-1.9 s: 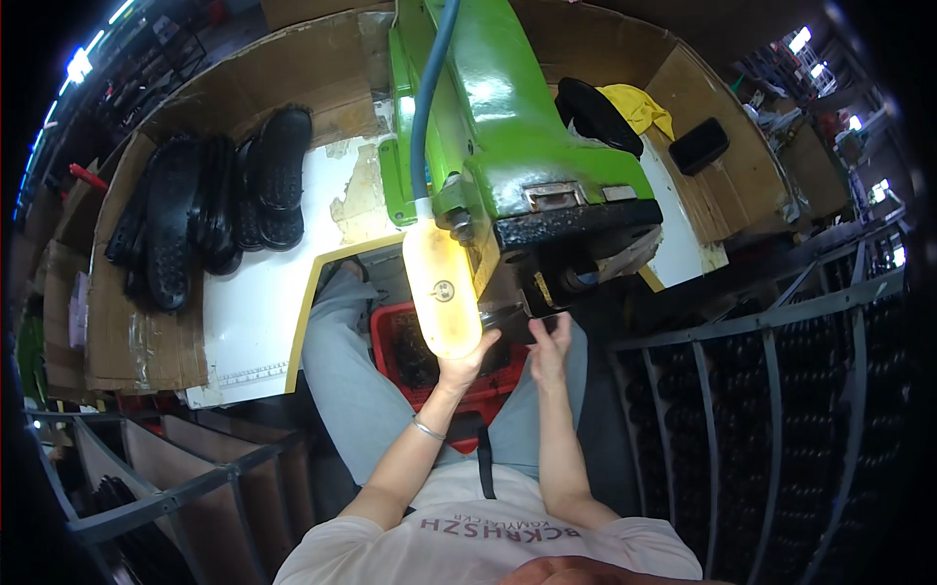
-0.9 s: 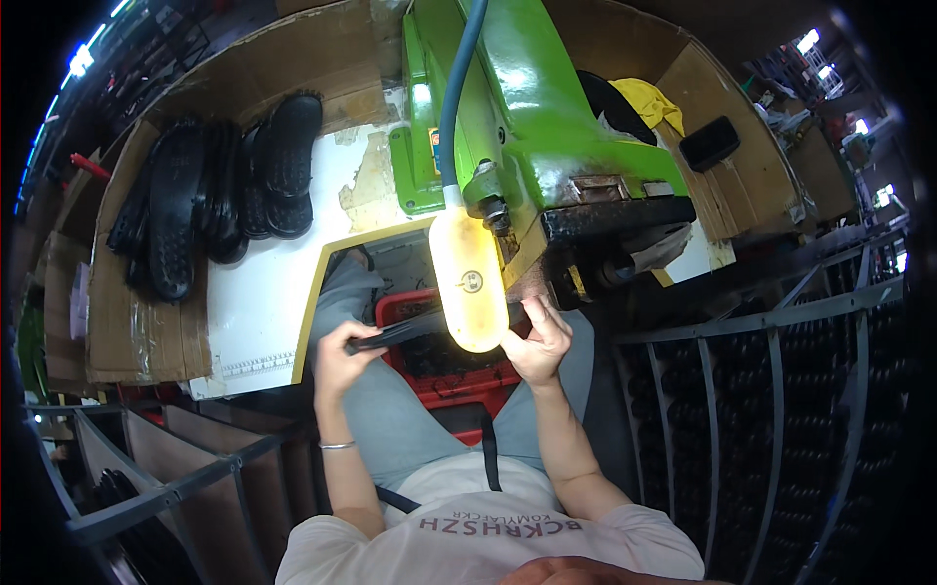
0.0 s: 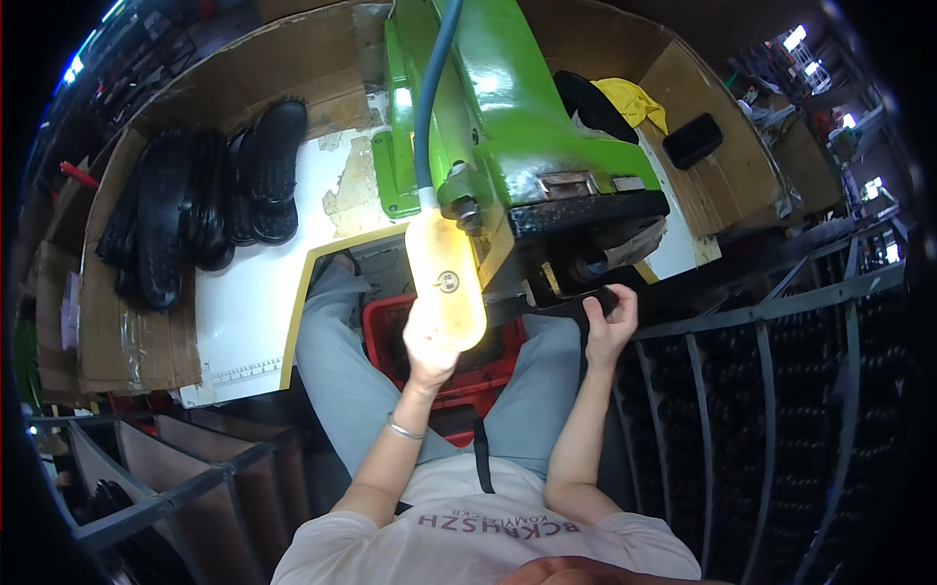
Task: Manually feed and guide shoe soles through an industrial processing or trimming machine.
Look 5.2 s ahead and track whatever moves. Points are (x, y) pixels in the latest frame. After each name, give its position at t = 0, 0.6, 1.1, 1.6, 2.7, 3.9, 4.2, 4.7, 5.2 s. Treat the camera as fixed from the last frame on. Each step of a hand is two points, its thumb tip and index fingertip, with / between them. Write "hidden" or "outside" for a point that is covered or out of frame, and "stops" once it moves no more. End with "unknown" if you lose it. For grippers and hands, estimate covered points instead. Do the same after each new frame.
black shoe sole: (524, 304) (416, 369) (665, 229) (673, 213) stops
black shoe sole: (278, 149) (278, 149) (278, 149) (266, 176) (485, 310) (488, 323) (499, 307) (427, 330) (486, 312)
left hand: (471, 331)/(445, 296) (409, 404)/(394, 389) (290, 207)/(281, 184) (260, 248)/(254, 252) (429, 340)/(395, 321) (480, 327)/(459, 313) (462, 334)/(435, 300) (357, 362)/(336, 349) (460, 323)/(445, 295)
right hand: (582, 297)/(603, 289) (489, 339)/(501, 305) (668, 263)/(680, 241) (617, 287)/(622, 279) (542, 301)/(592, 253) (512, 329)/(507, 309) (554, 306)/(578, 281) (485, 326)/(524, 278) (475, 321)/(498, 287)

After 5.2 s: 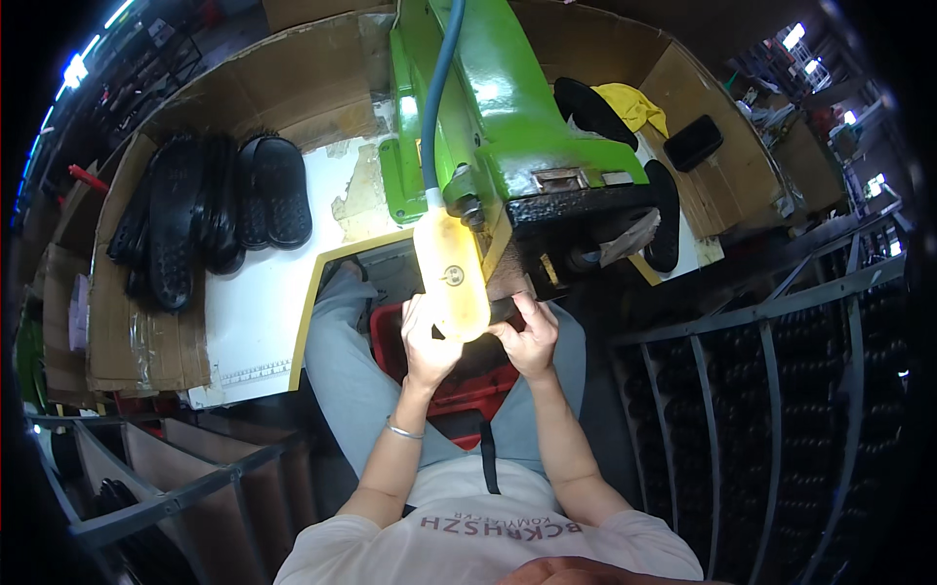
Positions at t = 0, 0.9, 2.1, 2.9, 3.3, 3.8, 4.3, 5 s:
black shoe sole: (495, 312) (509, 307) (668, 210) (659, 178) (654, 162) stops
black shoe sole: (281, 192) (281, 192) (305, 161) (446, 338) (502, 309) (422, 320) (501, 309) (502, 306)
left hand: (469, 325)/(455, 297) (408, 351)/(394, 318) (331, 266)/(326, 245) (393, 389)/(371, 360) (443, 346)/(424, 321) (366, 362)/(354, 342) (458, 323)/(449, 307) (455, 333)/(448, 324)
right hand: (484, 323)/(506, 288) (544, 307)/(585, 281) (631, 253)/(646, 246) (658, 259)/(663, 250) (593, 318)/(615, 268) (498, 314)/(530, 275) (472, 320)/(512, 281) (489, 316)/(526, 281)

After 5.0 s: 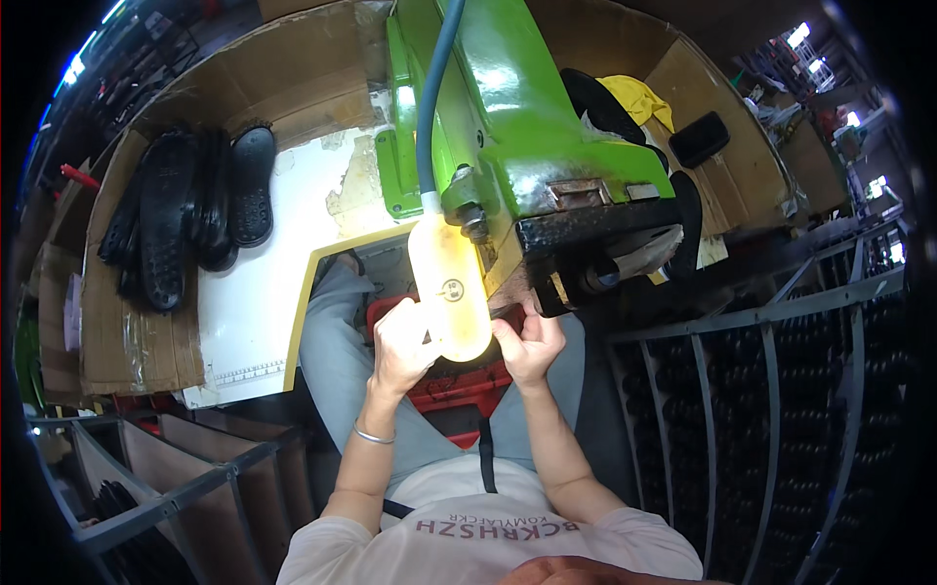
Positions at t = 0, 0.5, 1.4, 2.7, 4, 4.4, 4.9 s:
black shoe sole: (498, 314) (499, 311) (494, 312) (423, 335) (527, 309) (416, 338) (555, 360)
left hand: (448, 335)/(441, 326) (471, 328)/(461, 310) (415, 336)/(388, 324) (388, 361)/(358, 354) (479, 331)/(450, 297) (374, 378)/(359, 348) (399, 338)/(389, 305)
right hand: (484, 319)/(523, 282) (485, 311)/(502, 285) (552, 307)/(596, 274) (510, 320)/(545, 279) (590, 298)/(611, 293) (513, 316)/(541, 291) (562, 374)/(564, 335)

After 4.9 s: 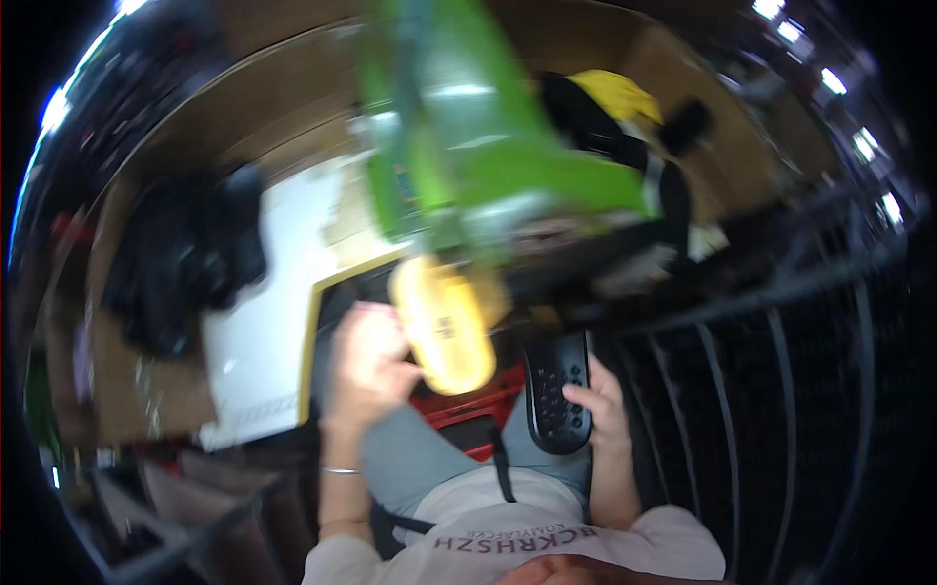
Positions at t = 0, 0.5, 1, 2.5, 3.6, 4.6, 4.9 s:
black shoe sole: (558, 383) (681, 221) stops
black shoe sole: (244, 222) (283, 265) (492, 382) (497, 328) (527, 320) (438, 365) (425, 361)
left hand: (405, 367)/(391, 337) (316, 338)/(290, 321) (452, 427)/(426, 407) (488, 347)/(468, 332) (506, 334)/(477, 323) (366, 392)/(348, 383) (367, 393)/(349, 382)
right hand: (570, 387)/(569, 347) (693, 238)/(695, 228) (560, 360)/(575, 294) (497, 338)/(496, 316) (556, 297)/(564, 272) (508, 343)/(555, 290) (484, 347)/(511, 307)

